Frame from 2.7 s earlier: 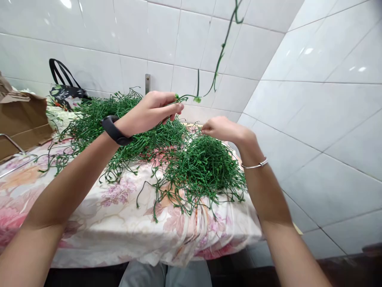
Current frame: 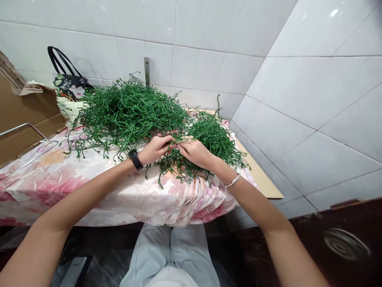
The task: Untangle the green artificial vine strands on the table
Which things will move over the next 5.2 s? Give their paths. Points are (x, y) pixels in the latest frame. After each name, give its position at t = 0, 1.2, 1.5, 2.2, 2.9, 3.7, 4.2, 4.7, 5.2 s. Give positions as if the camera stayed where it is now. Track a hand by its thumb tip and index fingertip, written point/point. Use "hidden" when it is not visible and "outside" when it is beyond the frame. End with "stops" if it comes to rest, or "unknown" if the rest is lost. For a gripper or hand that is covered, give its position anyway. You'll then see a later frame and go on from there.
long green artificial vine strand: (181, 140) (178, 146) (172, 140) (176, 139) (189, 143) (203, 144) (197, 159) (200, 157) (186, 164)
left hand: (177, 146)/(176, 147) (178, 150)/(173, 155) (174, 143)/(169, 148) (175, 134)/(185, 129) (180, 147)/(183, 136) (177, 149)/(179, 144) (177, 148)/(176, 146) (175, 145)/(174, 145) (175, 148)/(178, 148)
right hand: (179, 147)/(176, 146) (178, 150)/(182, 154) (205, 127)/(204, 133) (177, 145)/(179, 146) (179, 143)/(180, 142) (192, 140)/(188, 138) (181, 150)/(180, 147) (188, 146)/(185, 147) (181, 150)/(179, 148)

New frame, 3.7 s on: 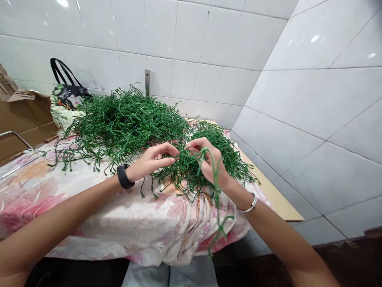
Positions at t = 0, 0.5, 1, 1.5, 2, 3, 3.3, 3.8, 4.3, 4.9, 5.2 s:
long green artificial vine strand: (206, 155) (200, 173) (203, 170) (187, 178) (193, 169) (195, 173) (196, 175) (209, 177) (197, 125) (206, 105) (162, 89)
left hand: (176, 160)/(179, 155) (176, 159)/(175, 158) (174, 156)/(173, 156) (174, 159)/(178, 159) (173, 158)/(175, 159) (176, 166)/(173, 169) (176, 164)/(171, 171) (176, 147)/(169, 159) (184, 135)/(178, 141) (179, 123)/(174, 131) (149, 121)/(138, 134)
right hand: (193, 150)/(189, 148) (182, 161)/(180, 159) (189, 157)/(185, 158) (182, 162)/(178, 159) (184, 165)/(179, 162) (182, 164)/(183, 168) (179, 164)/(184, 169) (177, 147)/(185, 152) (186, 138)/(187, 141) (208, 118)/(208, 128) (237, 113)/(230, 120)

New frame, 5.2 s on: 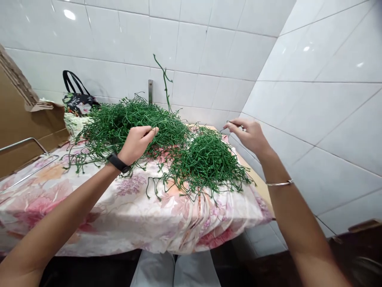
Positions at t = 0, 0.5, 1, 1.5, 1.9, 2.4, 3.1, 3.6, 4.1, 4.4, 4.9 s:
long green artificial vine strand: (168, 104) (179, 143) (192, 123) (197, 138) (199, 141) (187, 163) (176, 154) (180, 152) (180, 153) (194, 128) (200, 129)
left hand: (156, 130)/(146, 142) (182, 145)/(177, 149) (181, 147)/(183, 157) (186, 161)/(186, 155) (183, 159)/(181, 160) (186, 165)/(174, 174) (176, 148)/(186, 153) (179, 150)/(187, 153) (179, 148)/(187, 156) (177, 140)/(183, 150) (181, 152)/(184, 155)
right hand: (232, 124)/(227, 128) (217, 130)/(212, 126) (197, 147)/(195, 149) (189, 155)/(189, 158) (190, 158)/(188, 160) (216, 134)/(215, 144) (216, 132)/(211, 127) (190, 157)/(185, 149) (192, 156)/(180, 148) (195, 155)/(186, 140) (197, 154)/(188, 136)

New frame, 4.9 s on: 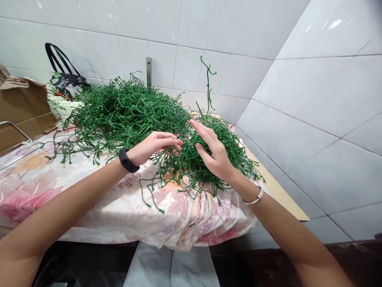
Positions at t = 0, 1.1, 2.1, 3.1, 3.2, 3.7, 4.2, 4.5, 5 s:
long green artificial vine strand: (206, 112) (201, 112) (207, 101) (191, 104) (190, 106) (177, 136) (189, 131) (187, 144) (181, 155)
left hand: (181, 141)/(184, 144) (182, 138)/(187, 143) (188, 155)/(182, 137) (189, 155)/(190, 150) (188, 153)/(190, 148) (187, 150)/(188, 148) (188, 151)/(186, 155) (188, 152)/(184, 161) (187, 159)/(186, 168)
right hand: (200, 144)/(190, 121) (202, 142)/(193, 120) (193, 148)/(187, 142) (190, 152)/(185, 143) (190, 152)/(187, 144) (192, 148)/(186, 144) (186, 156)/(186, 149) (188, 152)/(186, 157) (194, 155)/(200, 166)

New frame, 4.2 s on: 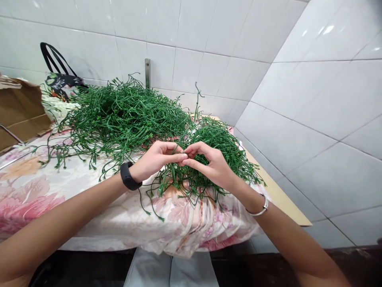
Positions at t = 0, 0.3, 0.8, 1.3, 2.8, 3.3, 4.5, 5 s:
long green artificial vine strand: (190, 136) (187, 148) (181, 161) (183, 157) (172, 138) (179, 140) (182, 145) (184, 157)
left hand: (189, 157)/(186, 160) (188, 157)/(184, 166) (187, 165)/(186, 174) (187, 157)/(184, 170) (178, 136)/(187, 137) (185, 144)/(194, 138) (188, 155)/(185, 155) (187, 162)/(184, 162)
right hand: (186, 162)/(186, 154) (188, 157)/(186, 161) (196, 161)/(201, 172) (197, 155)/(205, 167) (183, 163)/(185, 161) (189, 155)/(185, 154) (193, 153)/(186, 153) (182, 167)/(191, 163)

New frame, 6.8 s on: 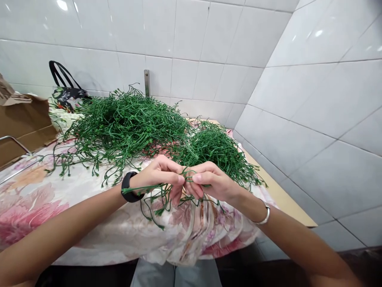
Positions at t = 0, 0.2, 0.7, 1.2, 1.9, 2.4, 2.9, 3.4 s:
long green artificial vine strand: (176, 180) (180, 178) (182, 164) (188, 186) (188, 188) (163, 129) (162, 128) (183, 138)
short green vine sprig: hidden hidden hidden (212, 183) (232, 179) (234, 150) hidden hidden
left hand: (187, 179)/(176, 193) (187, 178)/(174, 190) (184, 163)/(175, 177) (185, 192)/(167, 204) (174, 201)/(151, 210) (161, 125)/(168, 144) (159, 110)/(171, 115) (183, 142)/(190, 139)
right hand: (192, 178)/(200, 195) (195, 175)/(207, 191) (204, 162)/(212, 178) (214, 180)/(234, 194) (241, 170)/(251, 196) (234, 141)/(235, 165) (212, 129)/(208, 130) (182, 150)/(185, 145)

